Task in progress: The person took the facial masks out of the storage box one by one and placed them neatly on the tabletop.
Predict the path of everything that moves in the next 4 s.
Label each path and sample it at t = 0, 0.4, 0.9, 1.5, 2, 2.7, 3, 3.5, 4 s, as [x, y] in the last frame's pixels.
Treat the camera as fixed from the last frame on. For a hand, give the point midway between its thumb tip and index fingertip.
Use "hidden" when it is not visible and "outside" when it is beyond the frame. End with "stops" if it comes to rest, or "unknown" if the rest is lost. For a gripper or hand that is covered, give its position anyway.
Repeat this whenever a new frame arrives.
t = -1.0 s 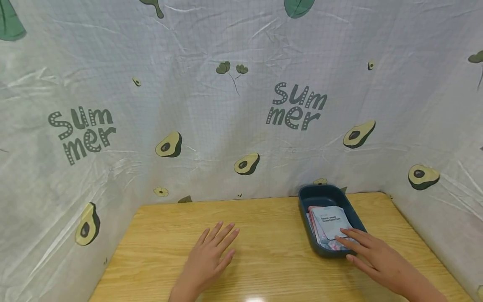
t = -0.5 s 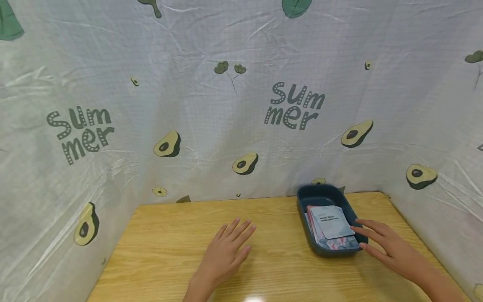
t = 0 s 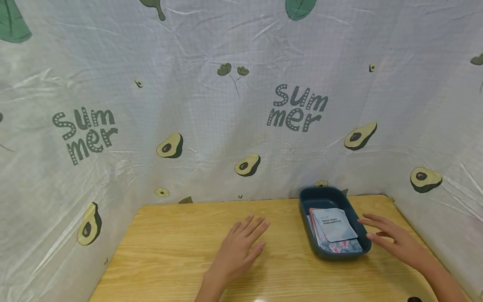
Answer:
left hand: [264, 233] [275, 235] [291, 232] [301, 223] [317, 219] [321, 216] [324, 220] [331, 220] [337, 231]

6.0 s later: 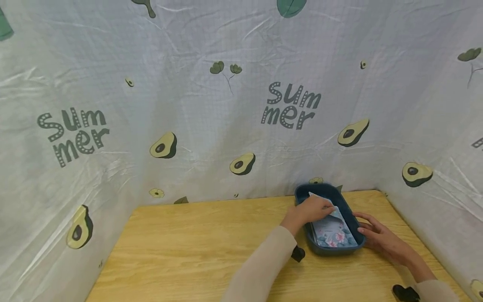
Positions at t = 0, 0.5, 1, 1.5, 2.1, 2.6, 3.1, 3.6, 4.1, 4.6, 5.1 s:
small light blue mask packet: [326, 208] [323, 202] [325, 203] [313, 198] [281, 193] [252, 197] [234, 197] [225, 200] [210, 205] [187, 215] [190, 219]
left hand: [330, 210] [318, 199] [318, 197] [303, 194] [272, 191] [243, 196] [223, 198] [215, 201] [200, 205] [177, 214] [179, 220]

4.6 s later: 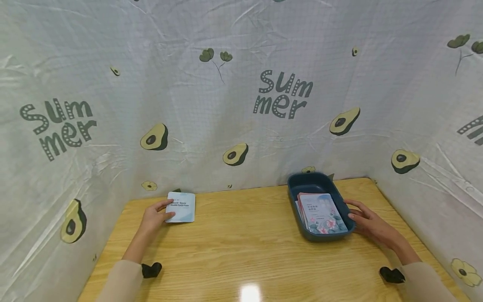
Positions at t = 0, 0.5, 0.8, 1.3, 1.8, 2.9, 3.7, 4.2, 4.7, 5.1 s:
left hand: [171, 207] [173, 213] [173, 213] [187, 207] [224, 200] [286, 197] [308, 192] [324, 198] [320, 196] [319, 195]

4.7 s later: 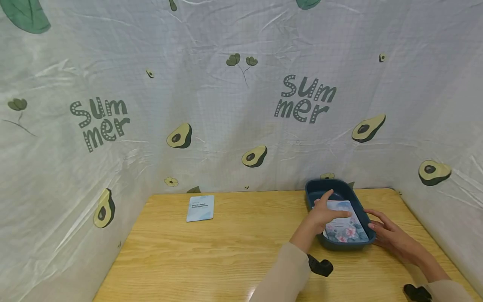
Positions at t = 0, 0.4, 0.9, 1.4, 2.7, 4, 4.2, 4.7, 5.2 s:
blue floral mask packet: [345, 222] [347, 219] [350, 215] [342, 205] [312, 199] [287, 208] [283, 209] [272, 207] [260, 205]
left hand: [340, 202] [338, 201] [346, 215] [334, 207] [303, 200] [279, 210] [276, 210] [265, 208] [253, 206]

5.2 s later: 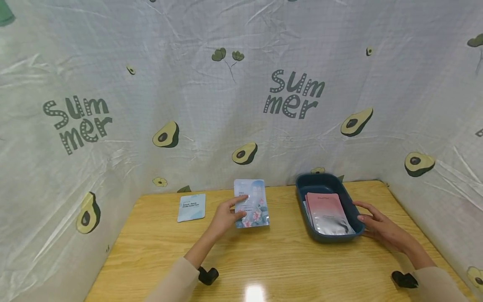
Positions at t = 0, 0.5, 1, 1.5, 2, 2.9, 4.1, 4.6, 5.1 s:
blue floral mask packet: [251, 203] [237, 204] [224, 207] [222, 204] [221, 205] stops
left hand: [244, 204] [230, 205] [218, 207] [215, 207] [212, 208] [260, 190] [324, 190] [330, 194] [329, 191]

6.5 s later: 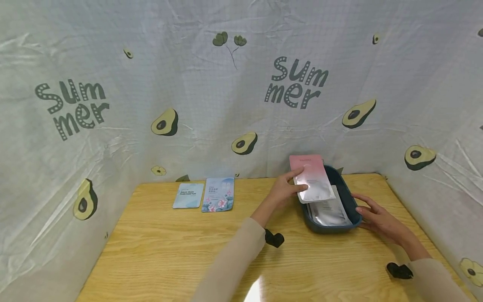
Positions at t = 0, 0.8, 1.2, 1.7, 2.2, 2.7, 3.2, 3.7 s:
pink and silver mask packet: [311, 179] [277, 178] [266, 183] [258, 187] [249, 191] stops
left hand: [303, 177] [269, 178] [258, 182] [251, 185] [242, 190] [242, 191] [240, 195] [240, 198]

